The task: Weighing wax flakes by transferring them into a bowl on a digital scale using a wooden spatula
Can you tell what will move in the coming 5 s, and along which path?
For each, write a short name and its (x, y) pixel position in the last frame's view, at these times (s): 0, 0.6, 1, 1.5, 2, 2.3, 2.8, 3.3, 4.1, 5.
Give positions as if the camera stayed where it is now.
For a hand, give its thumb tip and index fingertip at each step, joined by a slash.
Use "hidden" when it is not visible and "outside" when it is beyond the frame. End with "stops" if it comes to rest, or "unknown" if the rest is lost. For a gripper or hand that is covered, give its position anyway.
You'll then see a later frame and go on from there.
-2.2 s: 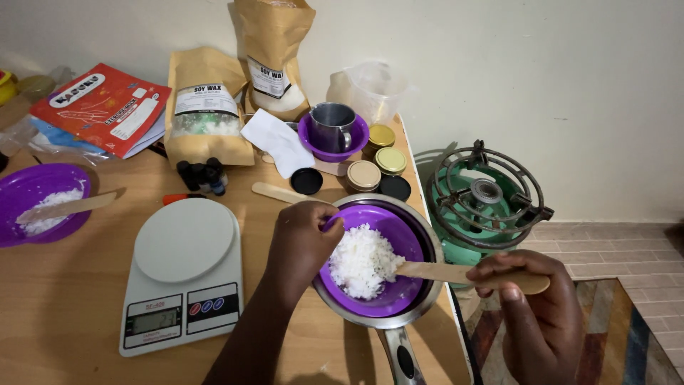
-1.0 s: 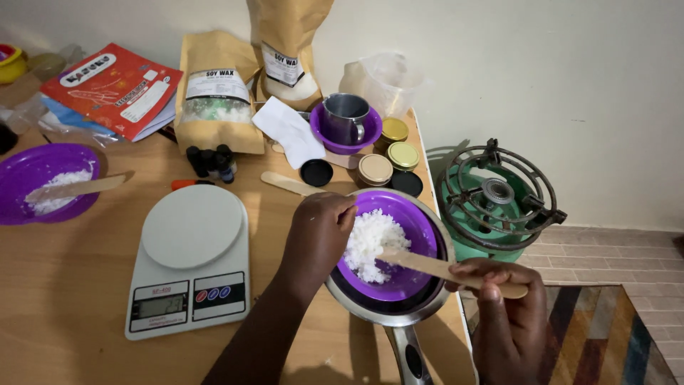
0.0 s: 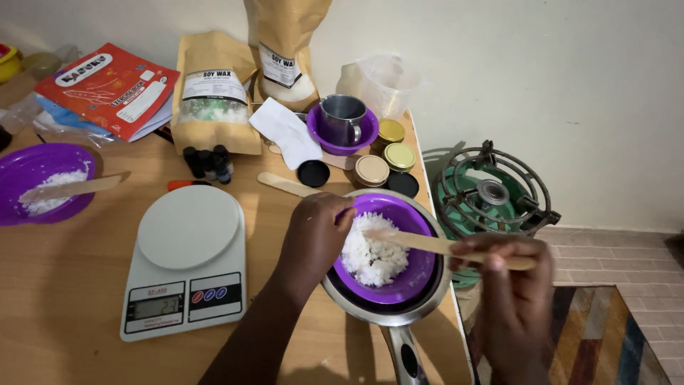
flat wooden spatula: (449, 248) (435, 265) (474, 280) (443, 264) (453, 259) (463, 287) (435, 273) (427, 255) (445, 249) (480, 274)
left hand: (352, 212)/(357, 200) (351, 210)/(356, 197) (349, 211)/(353, 197) (347, 211)/(343, 220) (350, 212)/(345, 223) (352, 212)/(351, 217) (352, 212)/(350, 220) (352, 211)/(345, 224) (351, 214)/(349, 222) (354, 214)/(355, 217)
right hand: (495, 257)/(496, 254) (470, 274)/(469, 271) (508, 287)/(502, 275) (465, 271)/(464, 262) (482, 272)/(484, 266) (487, 290)/(489, 283) (454, 283)/(450, 271) (452, 272)/(451, 264) (480, 259)/(476, 254) (518, 281)/(516, 269)

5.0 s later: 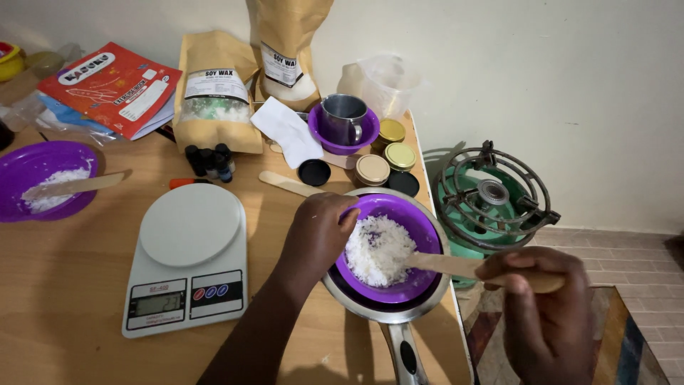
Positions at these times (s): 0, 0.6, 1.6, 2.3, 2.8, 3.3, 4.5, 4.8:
flat wooden spatula: (481, 269) (437, 256) (442, 244) (480, 266) (448, 258) (428, 253) (441, 257) (446, 247)
right hand: (518, 276)/(516, 264) (455, 265)/(458, 255) (482, 258)/(479, 250) (519, 271)/(519, 259) (468, 272)/(464, 249) (448, 275)/(441, 247) (464, 261)/(462, 257) (477, 257)/(478, 253)

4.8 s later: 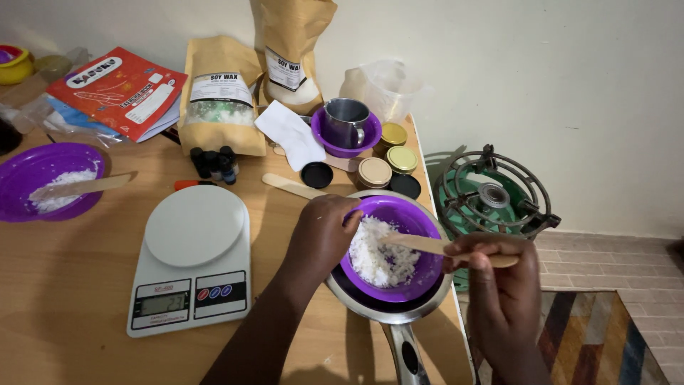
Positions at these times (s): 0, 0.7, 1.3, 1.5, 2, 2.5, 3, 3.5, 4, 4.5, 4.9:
flat wooden spatula: (449, 248) (450, 260) (418, 260) (439, 263) (418, 242) (443, 256) (454, 269) (471, 280) (423, 282) (432, 259) (445, 285)
left hand: (358, 213)/(357, 218) (356, 212)/(350, 223) (356, 211)/(357, 218) (358, 212)/(360, 215) (358, 212)/(363, 203) (357, 212)/(362, 203) (357, 210)/(361, 201) (358, 211)/(361, 208) (355, 212)/(360, 206) (357, 212)/(361, 208) (356, 211)/(359, 200)
right hand: (479, 258)/(479, 253) (477, 263)/(469, 259) (445, 268)/(441, 260) (464, 268)/(458, 260) (444, 254)/(438, 245) (473, 262)/(470, 257) (480, 266)/(475, 256) (525, 273)/(525, 280) (443, 285)/(437, 286) (454, 269)/(450, 285) (465, 287)/(462, 280)

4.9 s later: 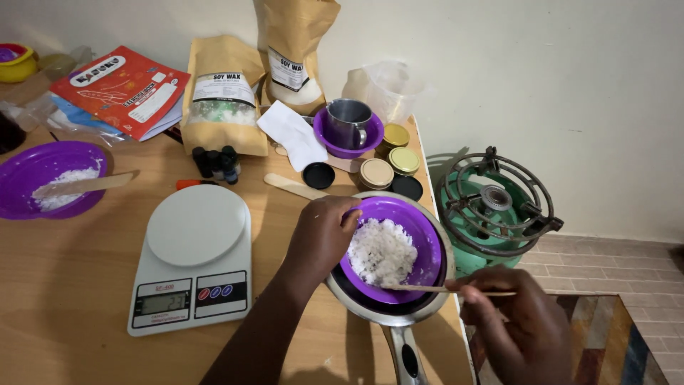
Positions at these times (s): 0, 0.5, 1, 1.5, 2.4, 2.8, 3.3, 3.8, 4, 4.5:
flat wooden spatula: (447, 289) (426, 273) (433, 258) (423, 256) (420, 257) (458, 273) (436, 260) (443, 244) (430, 244) (460, 260)
left hand: (358, 213)/(361, 202) (355, 213)/(360, 207) (356, 215)/(356, 218) (356, 215)/(356, 219) (355, 213)/(360, 204) stops
right hand: (467, 290)/(464, 284) (438, 282)/(445, 272) (450, 267)/(455, 259) (445, 264)/(442, 259) (443, 267)/(440, 257) (489, 282)/(489, 275) (456, 266)/(457, 258) (478, 256)/(480, 250) (458, 252)/(455, 248) (491, 268)/(494, 268)

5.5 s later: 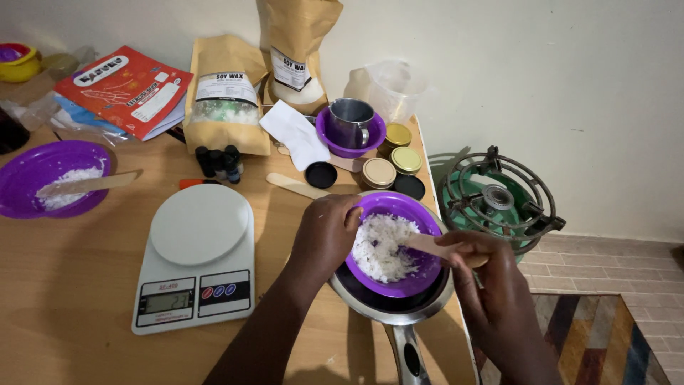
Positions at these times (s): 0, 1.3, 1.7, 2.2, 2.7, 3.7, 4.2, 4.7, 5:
flat wooden spatula: (442, 249) (440, 255) (480, 262) (460, 279) (433, 277) (422, 272) (434, 274) (448, 260) (446, 252)
left hand: (357, 212)/(362, 210) (359, 211)/(365, 203) (362, 211)/(365, 203) (361, 213)/(362, 209) (353, 211)/(366, 188) stops
right hand: (452, 261)/(459, 246) (468, 262)/(464, 258) (523, 266)/(521, 249) (498, 265)/(485, 271) (453, 283)/(444, 279) (466, 266)/(443, 253) (468, 298)/(430, 283) (464, 278)/(459, 267) (460, 269)/(460, 256)

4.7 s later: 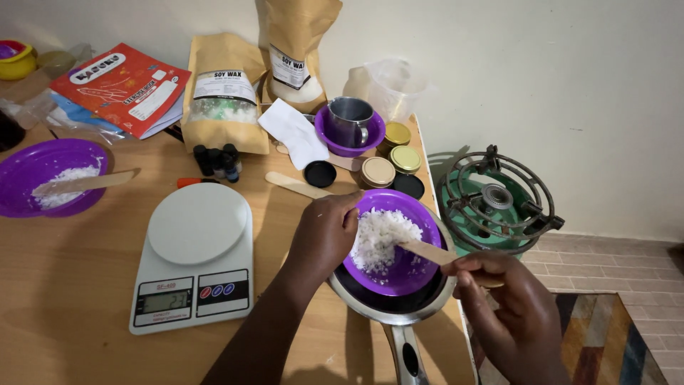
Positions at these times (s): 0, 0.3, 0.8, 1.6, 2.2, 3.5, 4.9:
flat wooden spatula: (449, 260) (447, 252) (431, 257) (425, 250) (464, 238) (442, 273) (460, 256)
right hand: (464, 278)/(459, 268) (461, 269)/(460, 256) (436, 264)/(430, 267) (442, 260)/(448, 258) (488, 244)/(500, 242) (457, 272)/(465, 271) (474, 257)/(475, 255)

